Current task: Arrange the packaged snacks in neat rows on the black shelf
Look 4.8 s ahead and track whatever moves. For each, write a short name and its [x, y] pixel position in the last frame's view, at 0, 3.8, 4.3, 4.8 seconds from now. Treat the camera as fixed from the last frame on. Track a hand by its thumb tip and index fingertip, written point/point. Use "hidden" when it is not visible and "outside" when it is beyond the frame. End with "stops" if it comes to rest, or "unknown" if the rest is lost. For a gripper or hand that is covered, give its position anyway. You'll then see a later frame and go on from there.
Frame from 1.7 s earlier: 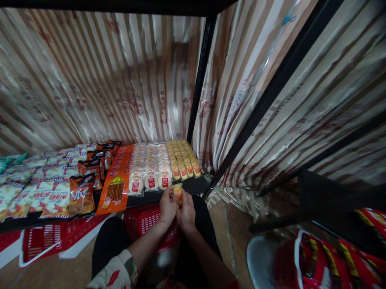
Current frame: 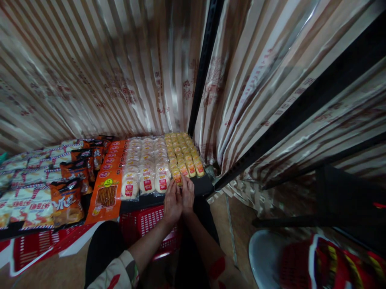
left hand: [178, 189]/[178, 182] [163, 219]/[162, 218] unknown

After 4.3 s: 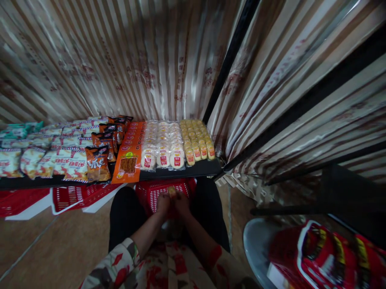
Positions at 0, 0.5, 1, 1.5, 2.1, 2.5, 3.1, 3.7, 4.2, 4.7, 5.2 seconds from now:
small yellow snack packet: [172, 192] [176, 194] [184, 188] [190, 185] [200, 177] [204, 170] [204, 159] [201, 156] stops
right hand: [172, 196]/[171, 193] [177, 196]/[174, 191] [184, 192]/[184, 185] [188, 191]/[190, 181] [197, 182]/[201, 173] [202, 175]/[205, 167] [202, 163]/[206, 156] [199, 160]/[202, 154] [199, 160]/[202, 158] [200, 159]/[202, 159] [201, 161]/[202, 161]

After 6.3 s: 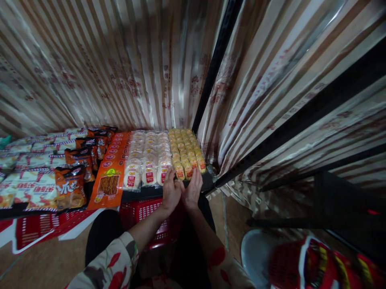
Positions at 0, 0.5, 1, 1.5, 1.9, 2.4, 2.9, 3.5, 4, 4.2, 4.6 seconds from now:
left hand: [175, 181]/[177, 171] [178, 172]/[176, 161] [178, 172]/[178, 161] [181, 175]/[179, 161] [182, 185]/[186, 172] [181, 188]/[185, 174] [179, 184]/[181, 171] [175, 174]/[178, 168] [178, 162]/[176, 156] [179, 162]/[176, 155] [181, 162]/[178, 155]
right hand: [183, 179]/[195, 169] [184, 176]/[196, 164] [185, 176]/[196, 164] [195, 170]/[204, 161] [197, 165]/[207, 158] [192, 166]/[203, 158] [186, 165]/[202, 158] [181, 162]/[198, 156] [184, 162]/[199, 157] stops

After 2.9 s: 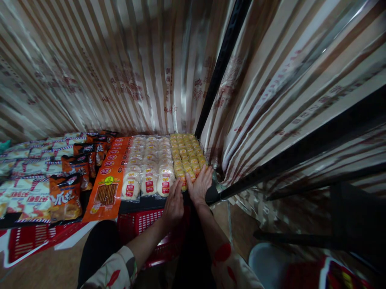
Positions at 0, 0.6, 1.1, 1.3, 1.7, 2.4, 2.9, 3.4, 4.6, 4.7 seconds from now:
left hand: [180, 195]/[183, 181] [177, 185]/[179, 178] [180, 171]/[178, 164] [181, 170]/[177, 162] [183, 171]/[180, 162] [186, 169]/[178, 160] [184, 166]/[178, 158] [188, 166]/[179, 157] [183, 159]/[178, 152] [182, 158]/[177, 152]
right hand: [188, 174]/[205, 166] [183, 171]/[201, 165] [187, 171]/[202, 165] [188, 172]/[203, 166] [188, 171]/[203, 164] [196, 172]/[209, 167] [198, 169]/[208, 162] stops

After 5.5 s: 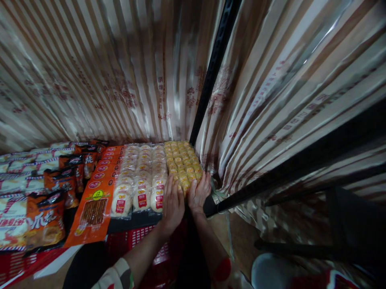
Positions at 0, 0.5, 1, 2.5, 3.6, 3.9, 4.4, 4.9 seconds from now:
left hand: [178, 191]/[178, 180] [178, 221]/[183, 207] [177, 220]/[182, 206] [151, 224]/[158, 211] [147, 223]/[154, 212] [143, 222]/[150, 211] [140, 225]/[147, 211] [142, 215]/[143, 199]
right hand: [195, 182]/[204, 173] [189, 199]/[194, 188] [187, 197]/[194, 187] [161, 208]/[160, 202] [159, 204]/[157, 197] [159, 203]/[158, 196] [157, 204]/[156, 195] [154, 201]/[153, 188]

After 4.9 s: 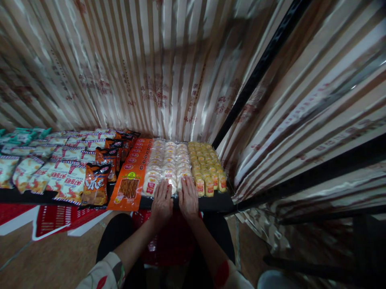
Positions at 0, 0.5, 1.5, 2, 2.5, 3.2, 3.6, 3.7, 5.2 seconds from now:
left hand: [170, 199]/[172, 186] [164, 187]/[162, 175] [162, 179]/[158, 169] [163, 180]/[160, 170] [161, 173]/[158, 163] [161, 164]/[158, 156] [163, 164]/[159, 156] [163, 163]/[159, 155] [190, 214]/[193, 201]
right hand: [181, 190]/[181, 179] [178, 184]/[178, 174] [174, 180]/[175, 172] [174, 182]/[175, 172] [173, 178]/[174, 168] [174, 175]/[176, 165] stops

